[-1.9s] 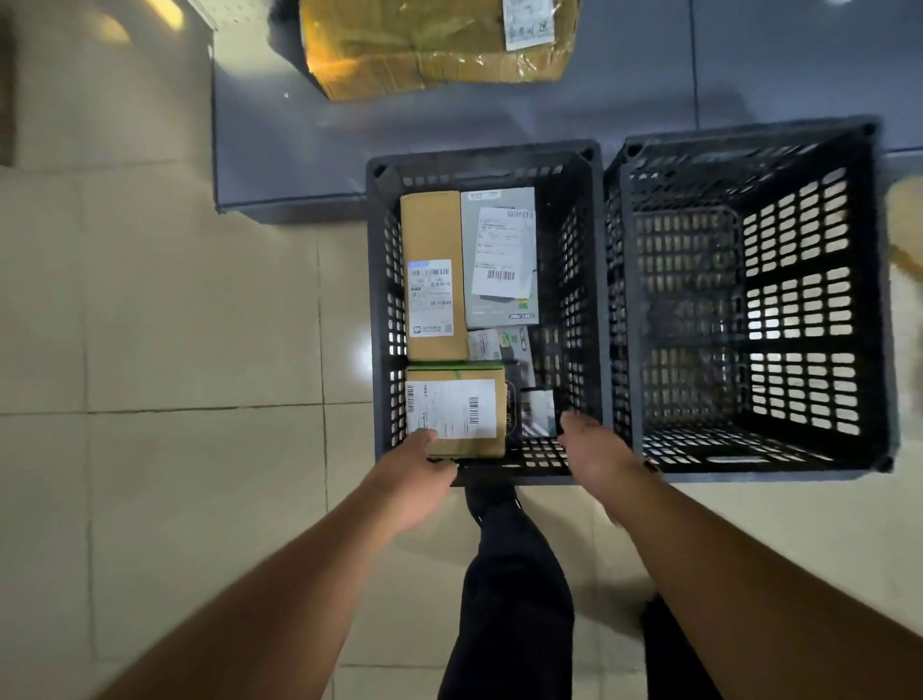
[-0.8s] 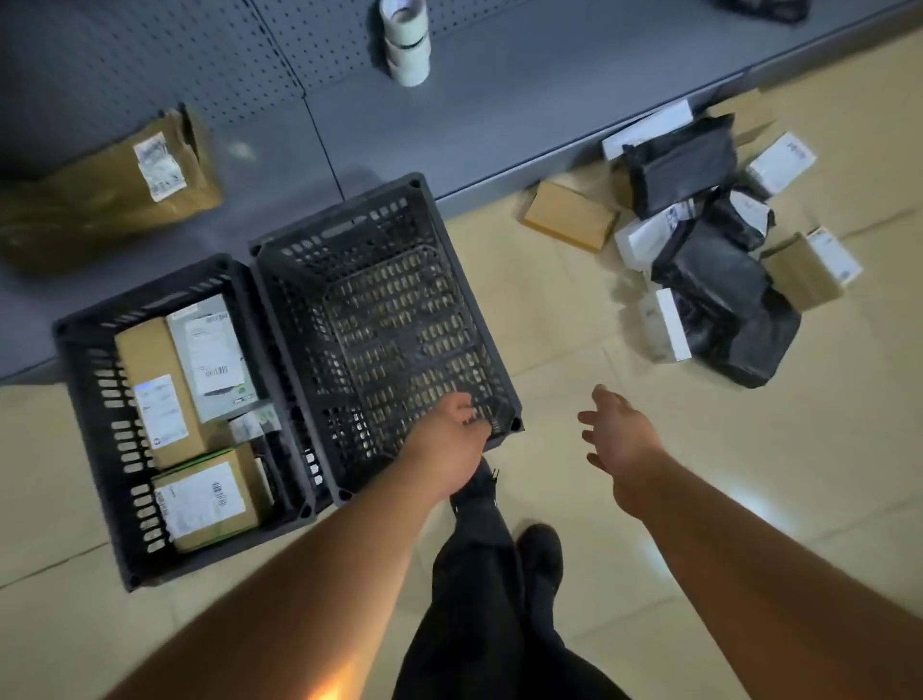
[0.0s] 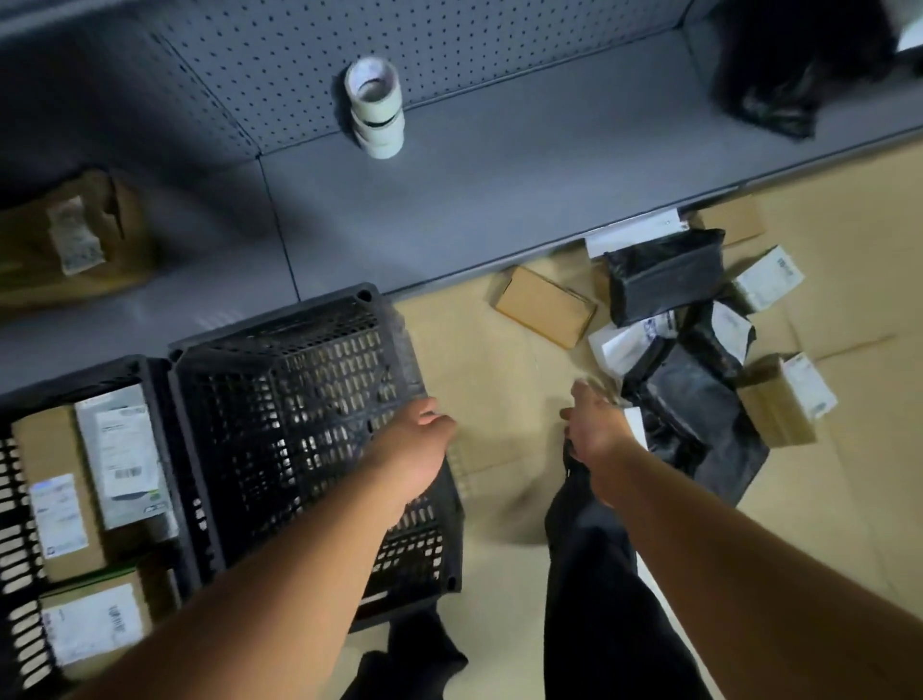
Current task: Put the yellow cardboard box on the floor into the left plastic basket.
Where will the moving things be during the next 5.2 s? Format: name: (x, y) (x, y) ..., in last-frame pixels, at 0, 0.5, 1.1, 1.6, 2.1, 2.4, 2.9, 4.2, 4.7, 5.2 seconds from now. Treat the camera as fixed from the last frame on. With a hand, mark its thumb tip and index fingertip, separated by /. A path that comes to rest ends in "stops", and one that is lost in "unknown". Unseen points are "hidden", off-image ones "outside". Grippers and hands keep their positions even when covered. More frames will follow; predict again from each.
yellow taped cardboard box: (544, 306) (544, 306) (544, 306) (548, 303) (564, 330) (599, 333) (612, 371) (124, 699) (14, 651) outside
left hand: (449, 416)/(437, 397) (539, 311)/(521, 304) (517, 303)/(501, 298) (528, 292)/(501, 281) (533, 317)/(513, 307) (542, 304)/(521, 312) (516, 381)/(514, 363) outside (1, 673)/outside outside
right hand: (580, 388)/(571, 400) (643, 292)/(628, 321) (599, 301)/(596, 312) (579, 292)/(568, 303) (608, 304)/(597, 319) (654, 302)/(643, 328) (680, 327)/(663, 358) (241, 574)/(256, 579) (132, 545)/(177, 549) (83, 503)/(125, 495)

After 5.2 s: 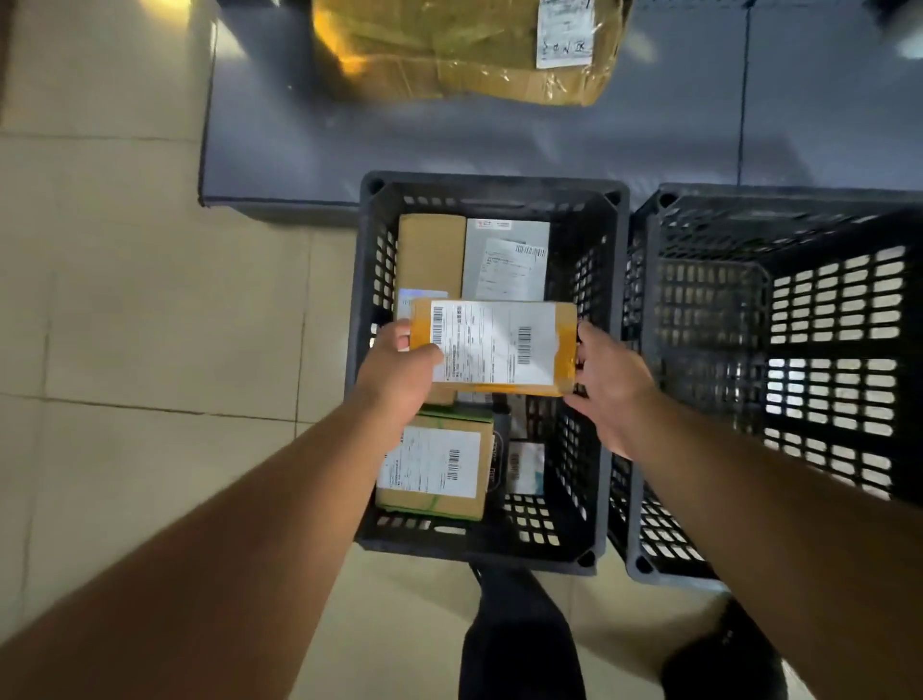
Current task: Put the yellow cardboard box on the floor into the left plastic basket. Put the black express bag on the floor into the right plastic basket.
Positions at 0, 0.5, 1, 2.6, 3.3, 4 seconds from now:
yellow taped cardboard box: (493, 346) (462, 254) (456, 244) (446, 239) stops
left hand: (433, 351)/(425, 330) (423, 273)/(415, 246) (431, 280)/(425, 237) outside outside outside
right hand: (576, 326)/(571, 336) (513, 291)/(519, 279) (510, 292)/(512, 245) outside outside outside

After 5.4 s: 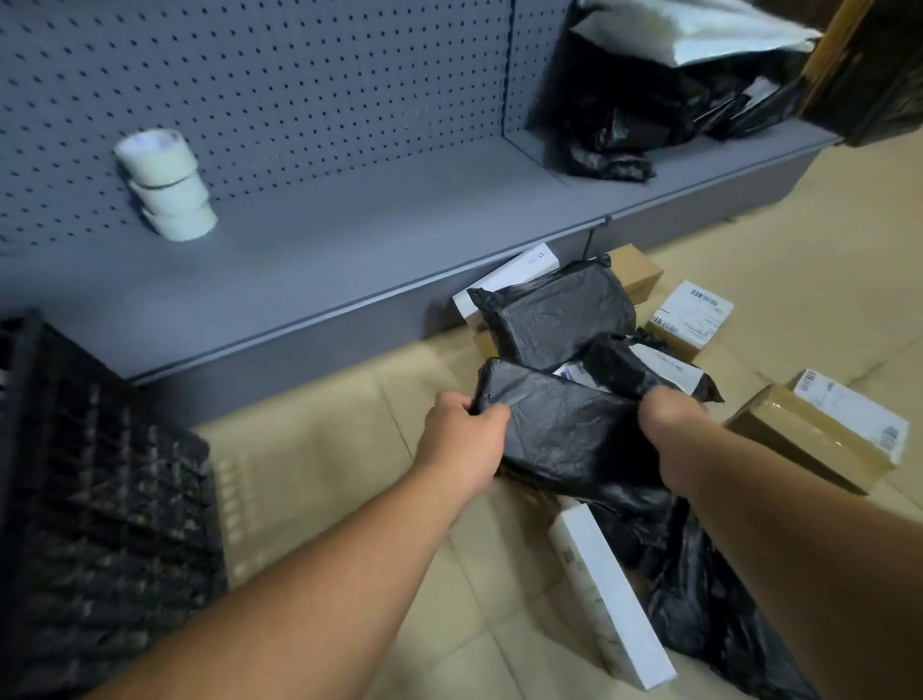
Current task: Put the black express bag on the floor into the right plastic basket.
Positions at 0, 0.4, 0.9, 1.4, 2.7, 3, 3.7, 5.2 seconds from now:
flat black express bag: (568, 430) (424, 405) (273, 354) outside outside outside outside outside
left hand: (500, 402)/(480, 411) (346, 376)/(341, 372) (71, 304)/(114, 331) outside outside outside outside (453, 377)/(430, 345)
right hand: (659, 410)/(653, 417) (524, 362)/(504, 368) (401, 271)/(390, 289) (135, 249)/(108, 278) unknown

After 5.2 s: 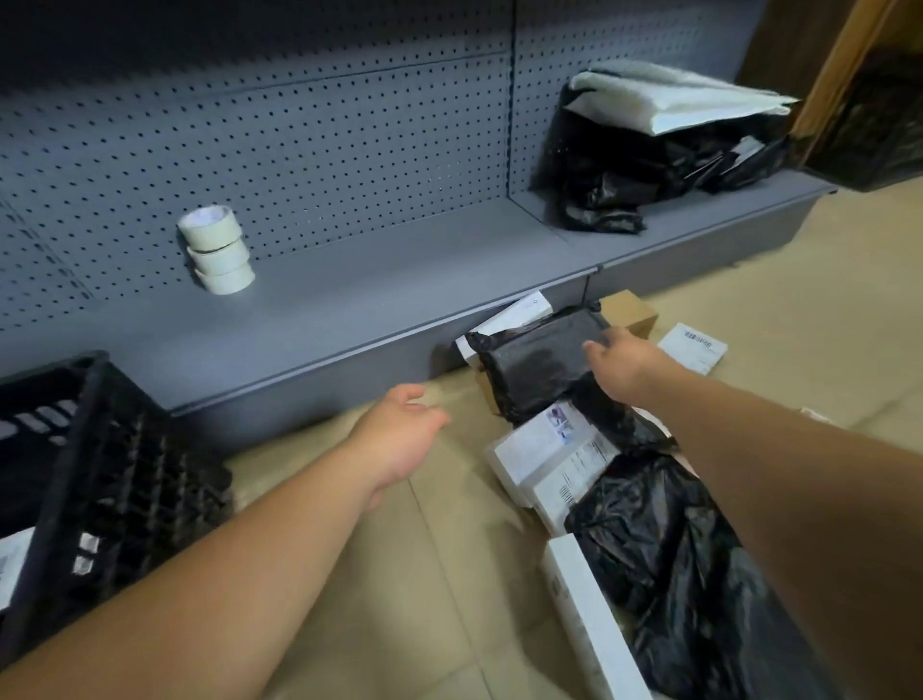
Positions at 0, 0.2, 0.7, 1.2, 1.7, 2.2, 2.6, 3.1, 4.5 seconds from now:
wrinkled black express bag: (542, 361) (542, 361) (553, 358) (543, 354) (498, 322) (348, 318) (192, 382) outside (143, 616)
left hand: (444, 410)/(428, 383) (474, 404)/(456, 384) (514, 371)/(511, 372) (520, 365)/(525, 373) (425, 328)/(440, 331) (149, 323)/(192, 334) outside outside outside
right hand: (593, 341)/(605, 348) (618, 341)/(619, 355) (629, 321)/(622, 341) (613, 306)/(609, 330) (596, 269)/(563, 308) (453, 239)/(410, 287) (253, 282)/(234, 349) outside (37, 609)/(85, 591)

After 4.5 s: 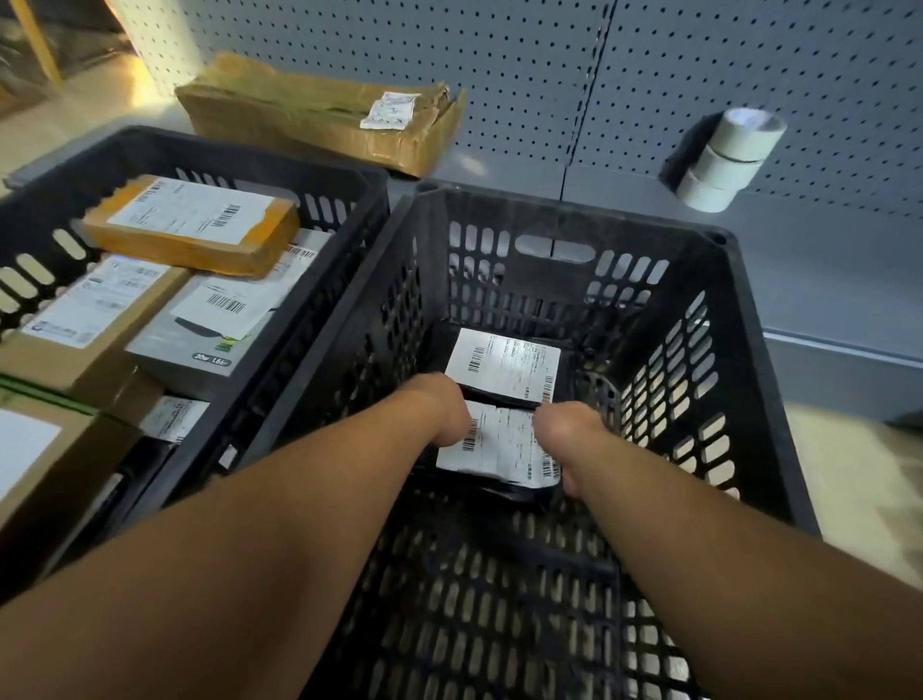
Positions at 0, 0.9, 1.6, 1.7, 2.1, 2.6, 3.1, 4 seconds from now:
left hand: (450, 411)/(440, 411) (461, 481)/(458, 438) (639, 269)/(635, 254) (721, 240)/(722, 217) outside outside outside outside
right hand: (549, 423)/(553, 424) (519, 466)/(513, 461) (766, 245)/(743, 212) (872, 263)/(845, 227) outside outside outside outside

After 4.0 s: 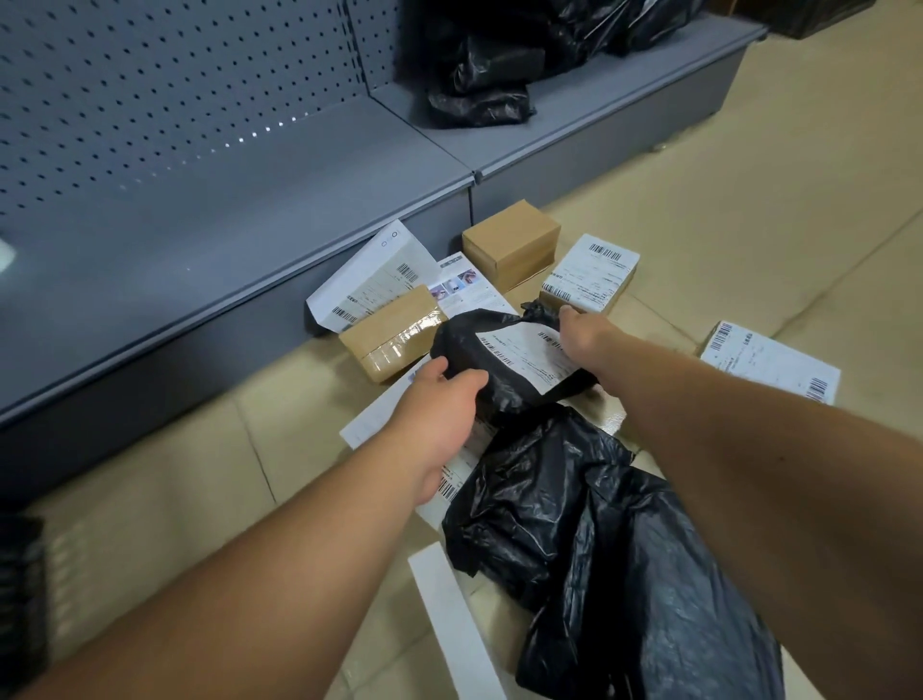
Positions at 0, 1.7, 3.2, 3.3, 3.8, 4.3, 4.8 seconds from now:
small black express bag: (513, 361) outside outside outside outside outside outside
right hand: (571, 320)/(567, 337) outside outside outside outside outside outside

